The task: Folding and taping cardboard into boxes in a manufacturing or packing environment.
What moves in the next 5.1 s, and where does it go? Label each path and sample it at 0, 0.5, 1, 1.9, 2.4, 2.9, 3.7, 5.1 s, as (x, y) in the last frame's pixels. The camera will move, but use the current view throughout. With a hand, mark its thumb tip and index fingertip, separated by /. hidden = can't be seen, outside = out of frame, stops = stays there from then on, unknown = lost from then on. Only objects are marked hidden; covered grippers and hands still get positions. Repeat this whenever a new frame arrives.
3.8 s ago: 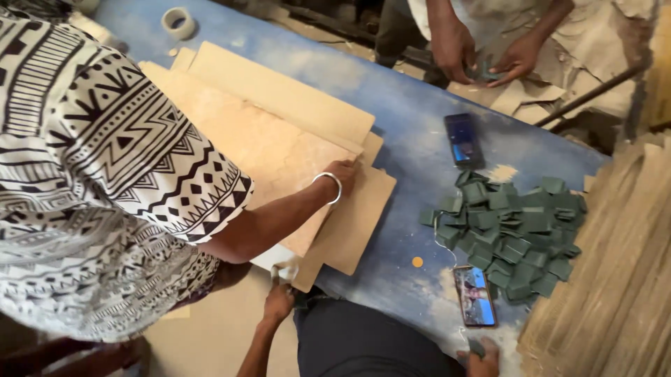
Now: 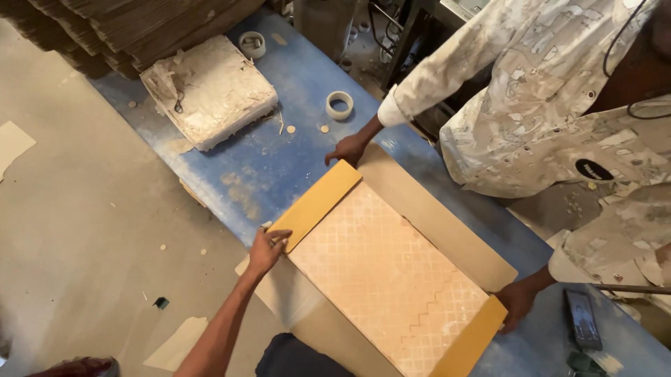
cardboard box blank with yellow outside: (383, 274) (378, 277) (379, 287) (487, 304) (515, 298) (536, 294) (628, 194) hidden
flat die-cut cardboard sheet: hidden hidden hidden outside outside outside outside (383, 279)
left hand: (286, 239)/(288, 231) (282, 242)/(270, 246) (287, 241)/(276, 247) (358, 361)/(380, 331) unknown

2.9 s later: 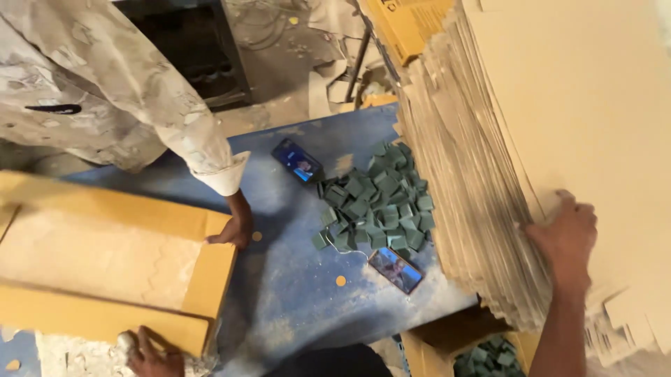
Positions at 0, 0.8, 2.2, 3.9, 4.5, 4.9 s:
cardboard box blank with yellow outside: (105, 264) outside hidden hidden hidden hidden
flat die-cut cardboard sheet: (582, 136) (507, 162) (87, 359) (108, 341) stops
green plastic corner protector: hidden hidden hidden hidden (332, 223) (321, 269)
left hand: (175, 363)/(139, 346) (266, 374)/(258, 362) outside unknown
right hand: (519, 226)/(562, 195) (464, 267)/(486, 247) outside/(154, 362) (331, 223)/(334, 209) (327, 235)/(332, 219) (314, 270)/(313, 266)

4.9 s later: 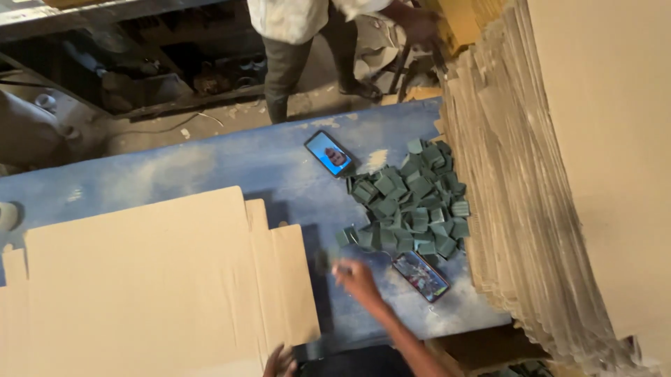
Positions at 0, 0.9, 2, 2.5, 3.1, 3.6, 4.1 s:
flat die-cut cardboard sheet: (147, 298) (147, 298) (144, 316) (150, 299) (169, 261) (171, 277) (125, 338)
green plastic corner protector: (341, 270) (322, 335) hidden hidden hidden hidden hidden
green plastic corner protector: (327, 262) (333, 326) (385, 332) (395, 332) (390, 324) (341, 338) (276, 352)
right hand: (334, 270)/(334, 266) (335, 337)/(339, 328) (385, 325)/(390, 327) (391, 328)/(394, 323) (389, 328)/(389, 322) (336, 332)/(336, 327) (273, 353)/(277, 358)

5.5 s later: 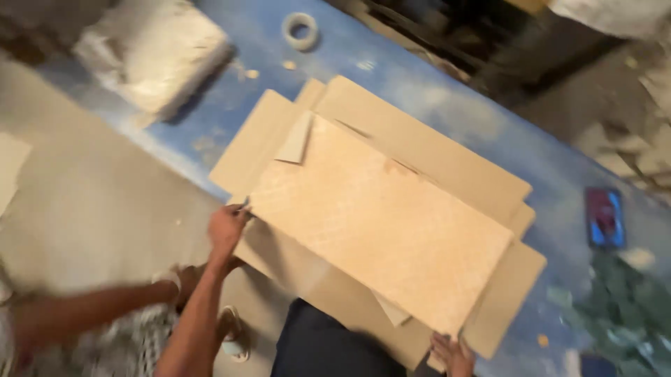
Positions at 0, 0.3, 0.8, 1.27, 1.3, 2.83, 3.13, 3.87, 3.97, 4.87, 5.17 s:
left hand: (250, 209)/(245, 209) (250, 207)/(246, 208) (250, 209)/(243, 212) (246, 201)/(242, 215) (246, 202)/(242, 213) (250, 186)/(249, 198) (246, 197)/(244, 208) unknown
right hand: (457, 337)/(444, 333) (452, 341)/(443, 337) (448, 341)/(445, 339) (447, 339)/(450, 338) (446, 339)/(447, 337) stops

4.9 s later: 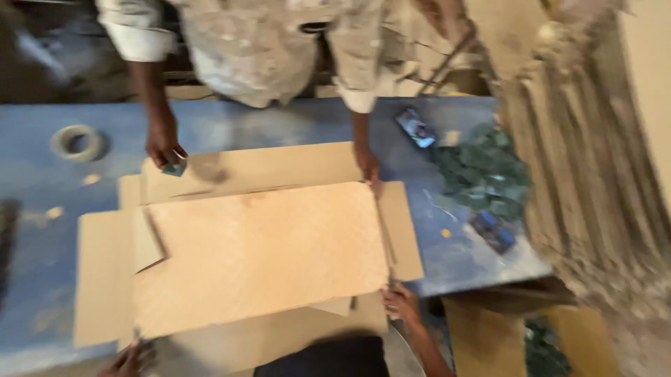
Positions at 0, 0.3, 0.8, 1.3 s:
left hand: (138, 352)/(145, 351) (136, 340)/(141, 338) (141, 343)/(97, 357) (137, 346)/(112, 349)
right hand: (385, 288)/(388, 286) (387, 284)/(386, 285) (385, 276)/(383, 270) (395, 300)/(396, 293)

